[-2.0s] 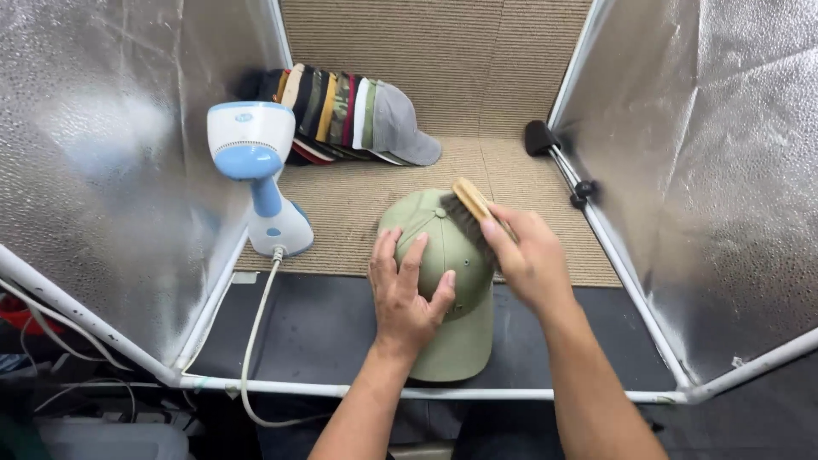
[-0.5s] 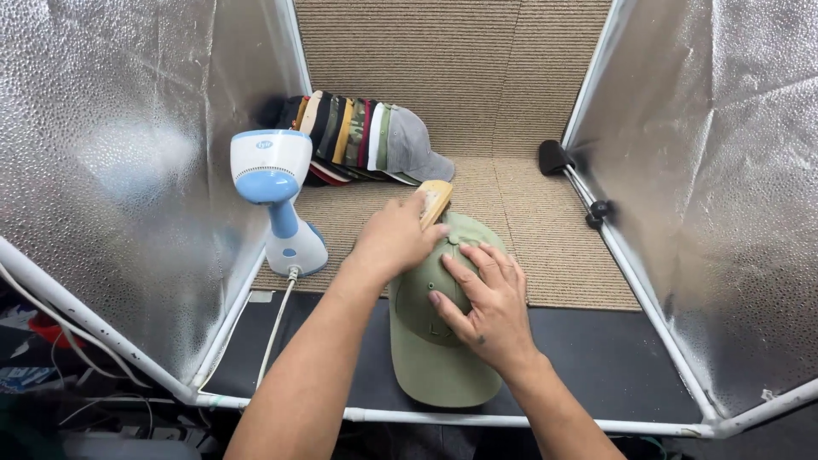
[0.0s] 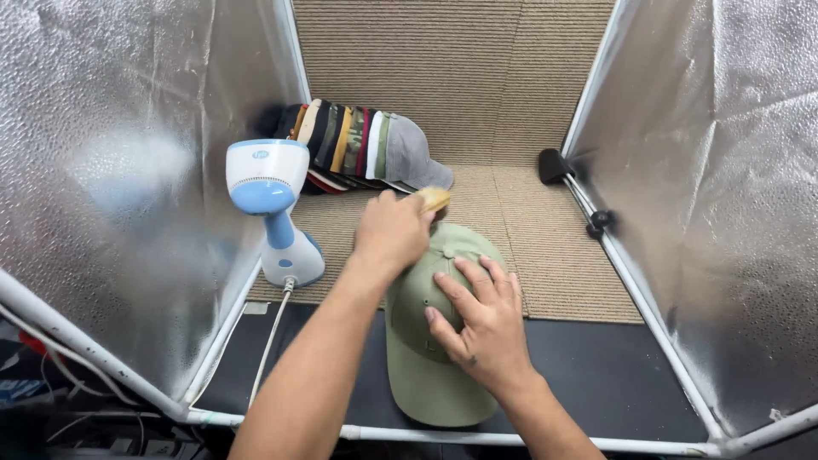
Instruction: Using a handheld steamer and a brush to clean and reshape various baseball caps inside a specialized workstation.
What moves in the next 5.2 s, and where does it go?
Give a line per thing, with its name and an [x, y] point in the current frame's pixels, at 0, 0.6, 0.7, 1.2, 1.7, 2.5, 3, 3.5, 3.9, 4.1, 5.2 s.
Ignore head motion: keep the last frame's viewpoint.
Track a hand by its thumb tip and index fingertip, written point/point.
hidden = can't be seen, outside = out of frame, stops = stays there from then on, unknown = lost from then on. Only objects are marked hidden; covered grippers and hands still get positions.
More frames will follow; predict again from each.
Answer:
wooden bristle brush: [428, 204] [401, 219] [454, 223] [382, 265] [368, 297] [422, 242] [376, 268] [398, 232] [378, 268] [372, 305] [387, 263]
left hand: [429, 215]/[416, 211] [405, 212]/[396, 212] [441, 228]/[445, 215] [376, 280]/[366, 250] [370, 309]/[358, 293] [425, 268]/[420, 240] [376, 286]/[362, 263] [394, 246]/[388, 230] [376, 289]/[358, 266] [375, 319]/[367, 314] [391, 296]/[370, 264]
right hand: [429, 314]/[437, 279] [426, 313]/[435, 280] [429, 311]/[438, 275] [436, 247]/[446, 227] [446, 236]/[444, 232] [461, 227]/[455, 231] [457, 227]/[450, 226] [457, 233]/[450, 232] [458, 234]/[451, 232] [464, 229]/[462, 233] [442, 293]/[468, 260]

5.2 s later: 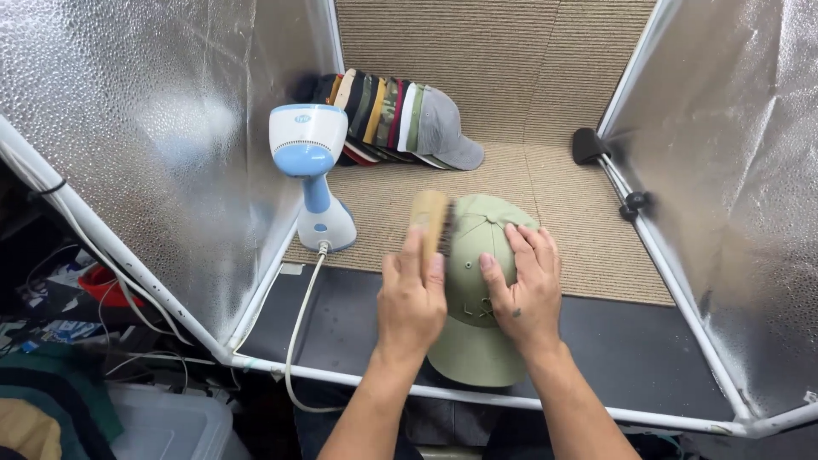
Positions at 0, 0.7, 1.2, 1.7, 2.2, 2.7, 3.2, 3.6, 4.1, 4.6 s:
wooden bristle brush: [432, 227] [417, 196] [474, 172] [445, 199] [426, 220] [479, 183] [498, 189] [476, 181] [426, 217] [419, 228]
left hand: [435, 258]/[415, 228] [416, 210]/[403, 196] [461, 195]/[454, 173] [443, 199]/[433, 200] [456, 212]/[453, 214] [475, 180]/[471, 177] [494, 185]/[493, 177] [465, 181]/[468, 168] [443, 207]/[439, 210] [454, 200]/[451, 196]

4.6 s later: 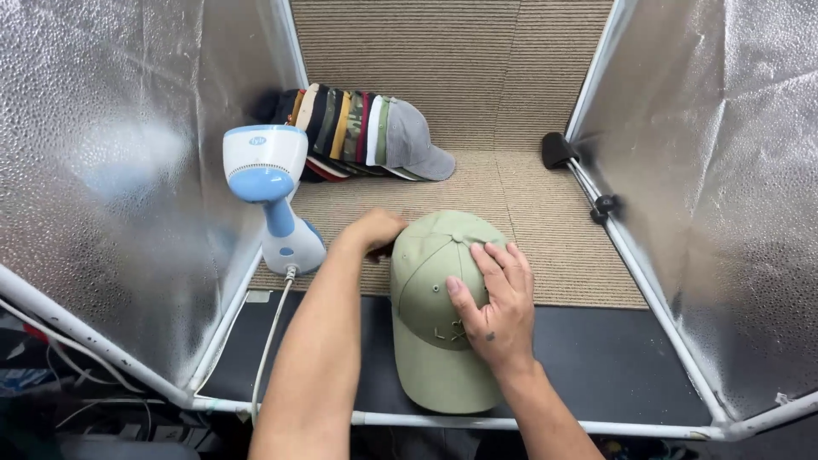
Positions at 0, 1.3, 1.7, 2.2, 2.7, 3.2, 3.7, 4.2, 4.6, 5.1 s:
wooden bristle brush: [387, 247] [455, 206] [427, 196] [387, 230] [379, 269] [406, 236] [411, 232] [384, 271] [407, 227] [375, 278]
left hand: [420, 217]/[418, 212] [439, 208]/[448, 194] [414, 210]/[418, 198] [373, 247]/[371, 225] [377, 282]/[366, 257] [406, 259]/[393, 234] [417, 254]/[406, 232] [382, 278]/[376, 278] [394, 243]/[390, 227] [372, 291]/[371, 291]
right hand: [448, 284]/[474, 251] [447, 281]/[475, 249] [446, 280]/[474, 249] [450, 246]/[481, 252] [454, 238]/[468, 227] [465, 231]/[465, 233] stops

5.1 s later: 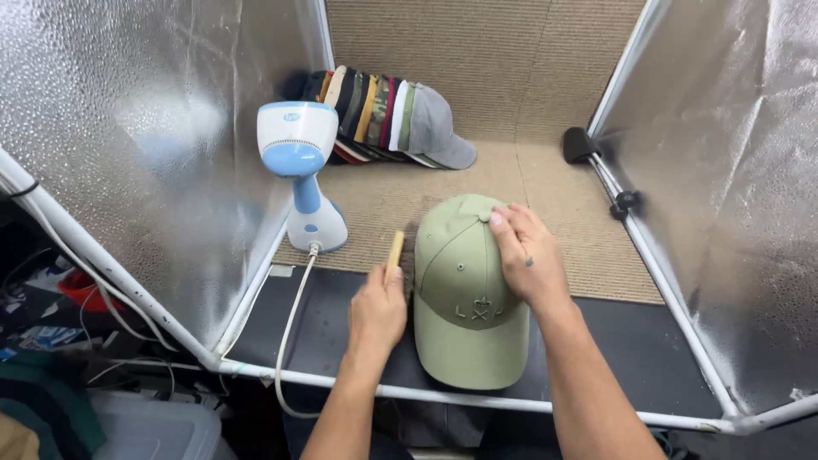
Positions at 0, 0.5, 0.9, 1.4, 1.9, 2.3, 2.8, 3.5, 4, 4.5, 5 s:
wooden bristle brush: [397, 256] [407, 241] [461, 217] [466, 187] [448, 202] [498, 184] [551, 251] [491, 246] [559, 222] [421, 353] [516, 368]
left hand: [396, 267]/[392, 269] [401, 243]/[398, 248] [474, 232]/[449, 178] [439, 318]/[416, 298] [435, 319]/[413, 299] [436, 320]/[414, 300] [435, 319]/[415, 298] [446, 345]/[438, 335] [446, 347]/[442, 339] [447, 369]/[442, 349] [443, 369]/[446, 354]
right hand: [495, 215]/[492, 212] [478, 248]/[492, 224] [481, 233]/[468, 204] [468, 178]/[467, 183] [453, 195]/[460, 198] [509, 171]/[511, 196] [539, 232]/[550, 252] [504, 285]/[500, 246] [558, 251]/[564, 224] [428, 387]/[418, 355] [536, 404]/[529, 358]

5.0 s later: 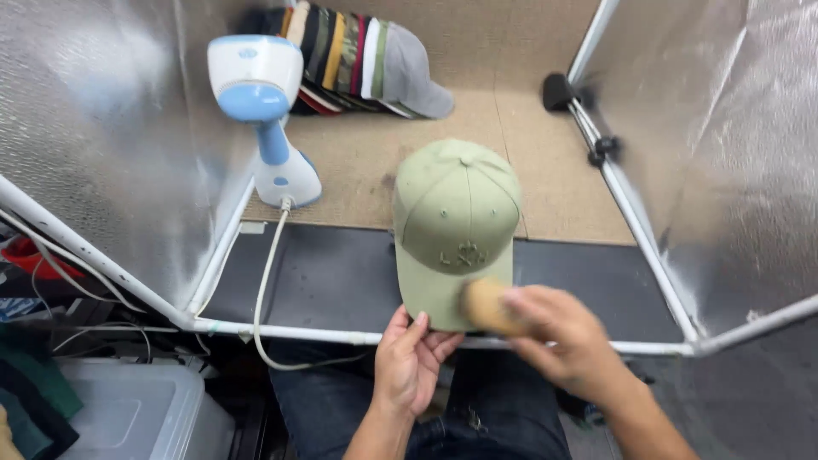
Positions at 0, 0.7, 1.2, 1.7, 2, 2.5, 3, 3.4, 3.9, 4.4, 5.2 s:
wooden bristle brush: [496, 308] [553, 262] [402, 317] [484, 310] [538, 263] [447, 259] [420, 287] [477, 185] [551, 175] [551, 237] [528, 216]
left hand: [425, 314]/[428, 300] [419, 313]/[424, 299] [437, 330]/[434, 301] [438, 319]/[439, 302] [447, 316]/[441, 300] [453, 317]/[448, 302] [456, 315]/[448, 291] [454, 318]/[448, 304] [450, 317]/[445, 302] [447, 321]/[443, 308] [445, 317]/[438, 295]
right hand: [515, 340]/[509, 298] [563, 292]/[561, 264] [407, 342]/[397, 318] [507, 329]/[499, 285] [544, 290]/[561, 250] [467, 287]/[466, 244] [442, 302]/[420, 287] [490, 214]/[493, 185] [548, 206]/[579, 166] [552, 271]/[577, 229] [536, 227]/[530, 216]

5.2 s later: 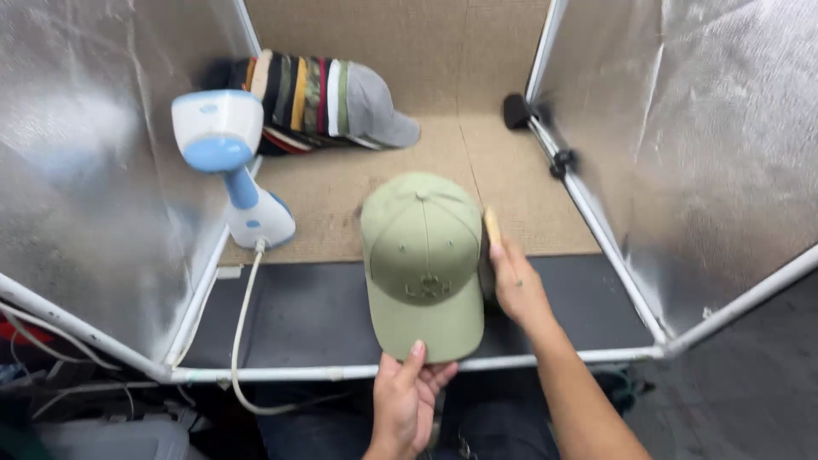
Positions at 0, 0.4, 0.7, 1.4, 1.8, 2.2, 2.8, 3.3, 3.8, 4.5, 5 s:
wooden bristle brush: [491, 243] [448, 207] [496, 245] [461, 165] [493, 230] [440, 180] [457, 182] [446, 181] [471, 204] [492, 238] [467, 190]
left hand: [421, 348]/[415, 327] [422, 281]/[398, 256] [434, 239]/[402, 214] [431, 242]/[392, 214] [430, 244]/[390, 217] [430, 247]/[389, 221] [430, 244]/[386, 220] [430, 251]/[386, 223] stops
right hand: [498, 254]/[495, 242] [456, 232]/[462, 193] [493, 241]/[492, 240] [468, 173]/[470, 162] [470, 208]/[479, 233] [446, 176]/[441, 170] [464, 169]/[464, 180] [453, 174]/[447, 172] [486, 206]/[481, 186] [501, 233]/[490, 244] [470, 185]/[476, 195]

